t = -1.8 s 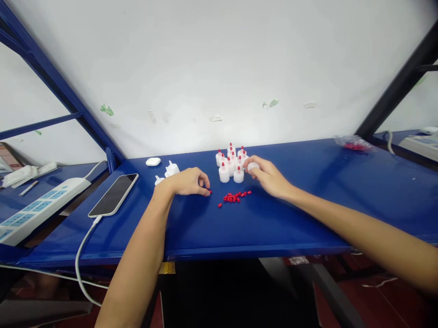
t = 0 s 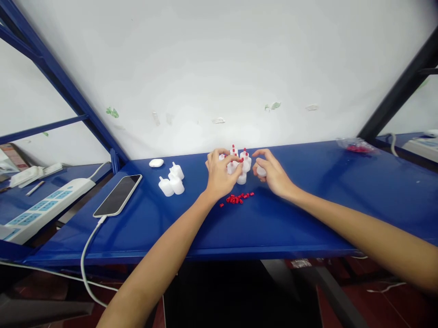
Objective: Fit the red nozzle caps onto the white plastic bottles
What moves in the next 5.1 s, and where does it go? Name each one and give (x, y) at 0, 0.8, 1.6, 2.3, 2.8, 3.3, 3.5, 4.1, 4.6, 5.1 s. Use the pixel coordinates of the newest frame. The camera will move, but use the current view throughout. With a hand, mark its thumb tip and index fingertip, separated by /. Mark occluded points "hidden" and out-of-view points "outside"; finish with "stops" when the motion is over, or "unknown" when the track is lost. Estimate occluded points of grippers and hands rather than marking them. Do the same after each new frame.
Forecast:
white plastic nozzle bottle: (261, 170) (246, 170) hidden hidden hidden hidden hidden hidden hidden hidden
white plastic nozzle bottle: (178, 186) (178, 186) (178, 186) (178, 186) (177, 214) (227, 223) (265, 175) (249, 173) (245, 179) (249, 180)
small red nozzle cap: hidden hidden hidden hidden hidden (206, 192) (206, 192) (230, 160) (241, 163) hidden
left hand: (241, 165)/(241, 163) (242, 166)/(246, 164) (210, 240)/(213, 257) (228, 254)/(229, 258) (223, 266)/(225, 272) unknown
right hand: (256, 160)/(253, 158) (245, 175)/(241, 166) (190, 166)/(184, 173) (163, 175)/(166, 174) (168, 205)/(167, 209) (212, 241)/(216, 241) (261, 181)/(261, 184) (248, 164)/(248, 179) (241, 156)/(237, 182) (241, 163)/(243, 183)

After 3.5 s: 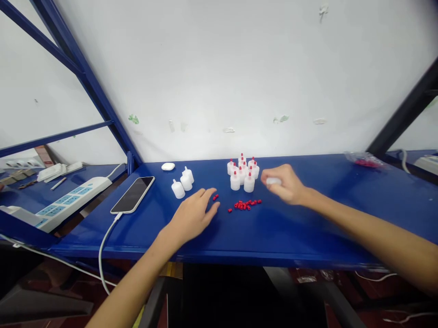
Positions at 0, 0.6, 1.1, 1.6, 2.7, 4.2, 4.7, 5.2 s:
white plastic nozzle bottle: (273, 182) (257, 180) (253, 185) (257, 186) (260, 181) (255, 191) (255, 186) (259, 176)
small red nozzle cap: (217, 195) (241, 167) (250, 170) hidden (226, 178) hidden hidden hidden
small red nozzle cap: (214, 199) (214, 199) (214, 199) (214, 199) (214, 199) hidden (235, 162) (226, 174)
left hand: (217, 205)/(218, 199) (243, 170)/(241, 169) (250, 168)/(250, 168) (257, 175)/(256, 174) (225, 179)/(223, 177) (255, 185)/(251, 173) (235, 166)/(229, 162) (224, 178)/(227, 177)
right hand: (269, 188)/(269, 191) (257, 171)/(257, 185) (251, 163)/(246, 188) (250, 170)/(252, 189) (257, 169)/(255, 183) (248, 177)/(246, 189) (250, 172)/(244, 173) (260, 162)/(252, 168)

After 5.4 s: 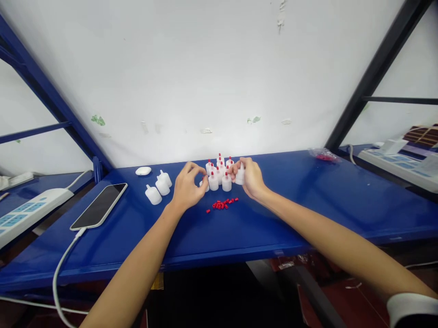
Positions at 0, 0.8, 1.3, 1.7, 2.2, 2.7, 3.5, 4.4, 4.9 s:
white plastic nozzle bottle: (240, 176) (228, 182) (228, 188) (231, 189) (232, 186) (233, 178) (231, 185) (232, 191) (230, 191)
small red nozzle cap: hidden (212, 172) (222, 173) (211, 168) (199, 162) (202, 174) hidden hidden hidden
left hand: (207, 179)/(209, 179) (215, 176)/(212, 176) (222, 176)/(225, 173) (229, 182)/(229, 180) (203, 164)/(202, 163) (203, 176)/(205, 174) (217, 186)/(218, 185) (229, 186)/(229, 183) (231, 185)/(230, 184)
right hand: (239, 157)/(238, 171) (224, 165)/(221, 180) (223, 169)/(220, 190) (223, 175)/(228, 192) (226, 172)/(222, 178) (230, 173)/(225, 176) (227, 171)/(223, 188) (225, 179)/(228, 195) (225, 180)/(224, 186)

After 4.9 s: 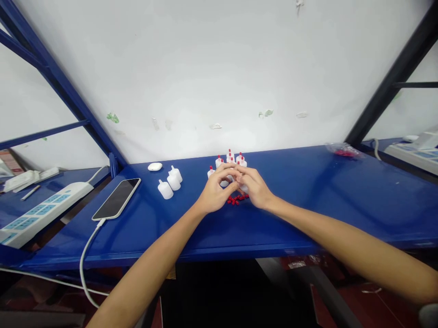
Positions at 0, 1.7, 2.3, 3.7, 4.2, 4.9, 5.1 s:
white plastic nozzle bottle: (176, 174) hidden (259, 180) (246, 178) (249, 184) (244, 183) (248, 179)
left hand: (243, 181)/(242, 179) (208, 186)/(205, 196) (224, 207)/(223, 205) (241, 168)/(242, 170) (244, 174)/(245, 174) (242, 174)/(239, 175) (217, 175)/(213, 176)

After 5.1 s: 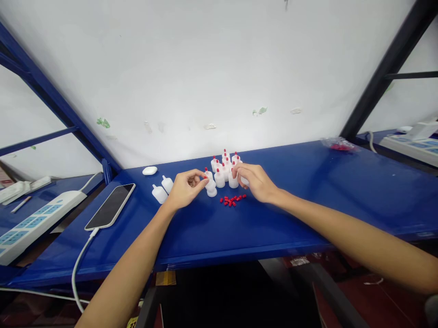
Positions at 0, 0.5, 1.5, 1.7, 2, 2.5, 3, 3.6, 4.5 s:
white plastic nozzle bottle: (244, 179) (258, 165) (242, 182) (237, 189) (233, 189) (231, 187) (238, 194) (242, 178) (246, 176)
small red nozzle cap: hidden hidden (222, 185) (224, 181) (220, 179) hidden hidden (208, 173) (210, 179)
left hand: (213, 177)/(209, 178) (212, 184)/(212, 178) (220, 186)/(225, 185) (222, 183)/(230, 181) (218, 179)/(227, 179) (222, 183)/(230, 180) (235, 191)/(239, 189) (210, 175)/(210, 175) (229, 207)/(227, 204)
right hand: (239, 170)/(237, 182) (253, 150)/(251, 158) (236, 182)/(240, 188) (232, 190)/(237, 196) (227, 189)/(231, 195) (224, 189)/(217, 188) (226, 186)/(234, 201) (240, 185)/(235, 179) (238, 169)/(240, 176)

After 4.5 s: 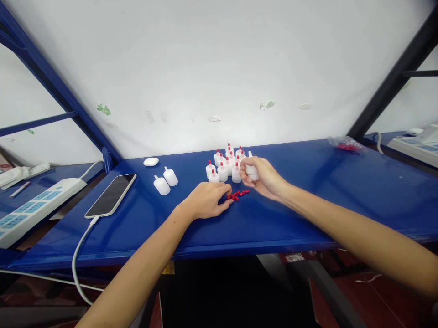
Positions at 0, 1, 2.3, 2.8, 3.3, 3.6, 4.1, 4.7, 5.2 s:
white plastic nozzle bottle: (251, 169) (235, 186) (250, 169) (253, 168) (243, 177) (240, 182) (238, 186) (216, 177) hidden
small red nozzle cap: (229, 195) (227, 173) (220, 178) hidden hidden hidden hidden hidden hidden
small red nozzle cap: hidden hidden hidden (228, 192) (226, 191) (229, 174) (224, 172) (219, 171) hidden
left hand: (230, 200)/(228, 197) (229, 176)/(227, 173) (224, 180)/(223, 177) (221, 181)/(227, 179) (226, 192)/(229, 192) (229, 177)/(228, 175) (235, 185)/(235, 182) (217, 174)/(219, 169) (217, 185)/(219, 182)
right hand: (243, 162)/(245, 169) (226, 183)/(232, 193) (246, 162)/(243, 169) (250, 160)/(244, 165) (242, 171)/(235, 178) (236, 170)/(234, 185) (229, 179)/(241, 192) (240, 169)/(235, 173) (186, 142)/(188, 157)

